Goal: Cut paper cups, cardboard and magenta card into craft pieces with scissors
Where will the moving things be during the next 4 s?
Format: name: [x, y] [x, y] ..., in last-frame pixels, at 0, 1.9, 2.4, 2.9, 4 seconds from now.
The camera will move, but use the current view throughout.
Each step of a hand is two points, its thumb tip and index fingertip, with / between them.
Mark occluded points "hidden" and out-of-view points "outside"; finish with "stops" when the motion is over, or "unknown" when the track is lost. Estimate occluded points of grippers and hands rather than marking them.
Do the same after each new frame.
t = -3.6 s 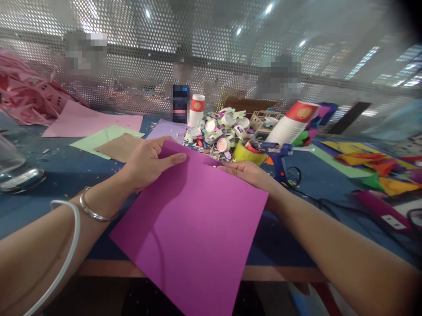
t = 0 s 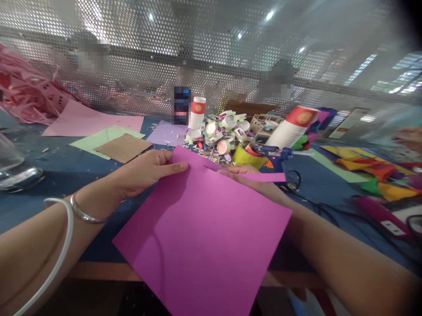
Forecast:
magenta card sheet: [201, 230] [212, 241] [210, 241] [215, 246] [227, 245]
left hand: [191, 167]/[192, 171] [203, 173]/[199, 180] [203, 173]/[200, 179] [206, 176]/[202, 182] [204, 172]/[195, 186]

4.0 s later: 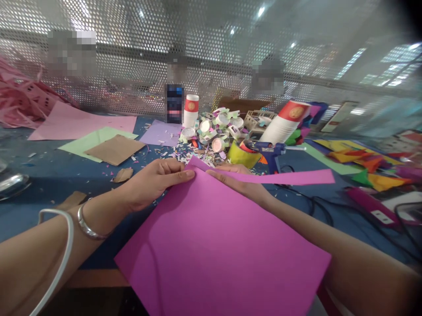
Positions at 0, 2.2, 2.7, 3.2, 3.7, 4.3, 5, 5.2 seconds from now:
magenta card sheet: [218, 248] [127, 154] stops
magenta card strip: hidden [272, 186] [244, 217] [173, 139] [187, 158] [201, 171] [206, 180] [206, 180]
small scissors: [206, 172] [207, 167] [207, 195] [195, 207] [208, 214] stops
right hand: [205, 172]/[211, 184] [208, 171]/[221, 184] [192, 201]/[201, 203] [190, 213]/[200, 203] [201, 196]/[196, 189] [210, 175]/[211, 176] [211, 171]/[221, 170] [211, 171]/[223, 168]

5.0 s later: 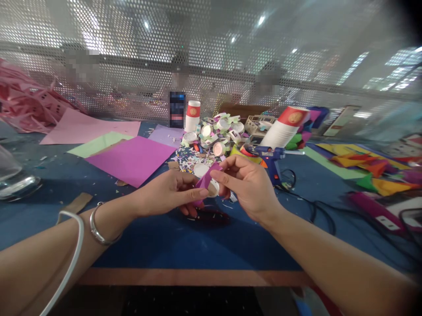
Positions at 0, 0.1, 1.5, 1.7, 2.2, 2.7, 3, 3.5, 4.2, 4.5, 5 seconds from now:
magenta card strip: [206, 183] [206, 182] [201, 188] [200, 189] [198, 198] [179, 170] [180, 167] [172, 160] [178, 169] [198, 176] [201, 180]
small scissors: [208, 217] [208, 217] [208, 217] [208, 217] [208, 217] [200, 208] [201, 213] [202, 205] [214, 173] [217, 163] [214, 167]
left hand: [213, 191]/[205, 201] [212, 196]/[206, 204] [199, 203]/[194, 209] [197, 207]/[195, 212] [204, 204]/[195, 214] [187, 167]/[185, 173] [186, 171]/[189, 173] [176, 154]/[182, 159] [184, 160]/[180, 163] [197, 174]/[192, 177] [204, 182]/[202, 179]
right hand: [210, 174]/[220, 173] [210, 174]/[222, 171] [213, 171]/[216, 170] [211, 173]/[215, 172] [210, 174]/[214, 174] [201, 203]/[205, 202] [206, 219]/[205, 218] [213, 213]/[213, 214] [211, 182]/[207, 173] [209, 173]/[211, 172] [207, 176]/[210, 179]

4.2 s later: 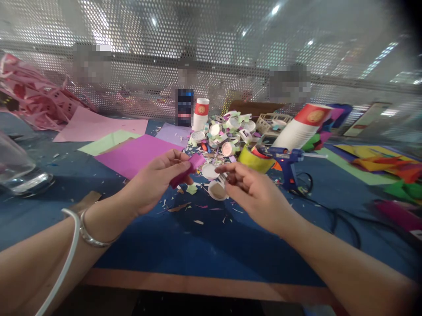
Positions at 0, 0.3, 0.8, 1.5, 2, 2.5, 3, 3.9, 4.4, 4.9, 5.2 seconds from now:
magenta card strip: [187, 170] [208, 179] [210, 183] [204, 190] [208, 193] [215, 196] [194, 193] [206, 188] [195, 203] [196, 195] [201, 198]
small scissors: [226, 176] [230, 167] [227, 170] [226, 159] [221, 161] [218, 164] [216, 165] [217, 175] [217, 175] [219, 171] [219, 171]
left hand: [193, 162]/[189, 165] [206, 176]/[201, 179] [214, 185]/[211, 182] [211, 176]/[205, 184] [212, 178]/[207, 185] [216, 183]/[208, 191] [209, 177]/[202, 184] [209, 189]/[207, 196] [215, 191]/[210, 199] [212, 180]/[209, 186] [215, 184]/[210, 189]
right hand: [221, 185]/[216, 176] [220, 176]/[222, 175] [217, 179]/[220, 182] [225, 167]/[222, 177] [212, 174]/[215, 182] [212, 178]/[215, 186] [216, 174]/[219, 182] [215, 186]/[220, 191] [217, 183]/[222, 193] [218, 180]/[221, 188] [216, 182]/[220, 188]

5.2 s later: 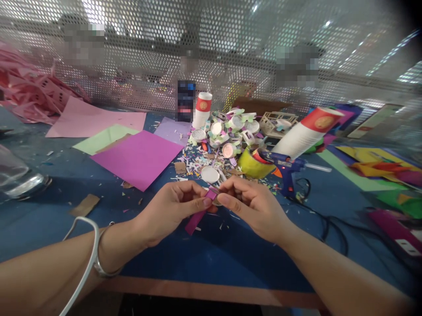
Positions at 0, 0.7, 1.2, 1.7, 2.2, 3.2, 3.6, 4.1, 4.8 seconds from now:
magenta card strip: [200, 212] [199, 196] [204, 200] [204, 200] [204, 201] [204, 201] [205, 201] [205, 200] [190, 205]
small scissors: [220, 189] [220, 188] [223, 196] [222, 196] [221, 197] [222, 197] [223, 197] [224, 196] [221, 188]
left hand: [215, 199]/[210, 202] [211, 192]/[201, 198] [209, 202]/[204, 207] [207, 203]/[203, 209] [208, 204]/[202, 210] [207, 203]/[202, 208] [208, 202]/[203, 208] [213, 203]/[203, 210] [208, 196]/[201, 202]

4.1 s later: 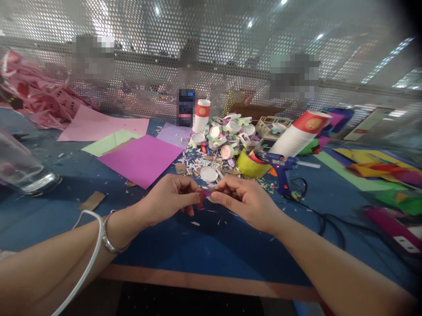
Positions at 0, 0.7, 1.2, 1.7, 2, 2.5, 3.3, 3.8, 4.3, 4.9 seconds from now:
magenta card strip: [203, 194] [189, 198] [194, 202] [198, 210] [208, 206] [204, 204] [186, 174] [185, 174] [191, 180] [194, 186]
small scissors: [220, 190] [217, 183] [217, 183] [223, 181] [229, 178] [222, 183] [211, 205] [211, 203] [212, 208] [209, 215]
left hand: [210, 196]/[201, 203] [206, 190]/[199, 196] [212, 195]/[207, 199] [213, 208]/[213, 208] [212, 220]/[214, 220] [212, 204]/[209, 212] [195, 174]/[194, 179] [194, 173]/[191, 179] [198, 180]/[198, 185] [202, 187]/[199, 193]
right hand: [211, 195]/[219, 201] [215, 186]/[220, 195] [210, 190]/[215, 192] [213, 191]/[219, 193] [219, 185]/[223, 186] [211, 194]/[217, 191] [201, 214]/[208, 205] [202, 212]/[209, 204] [199, 219]/[205, 207] [199, 224]/[203, 214]

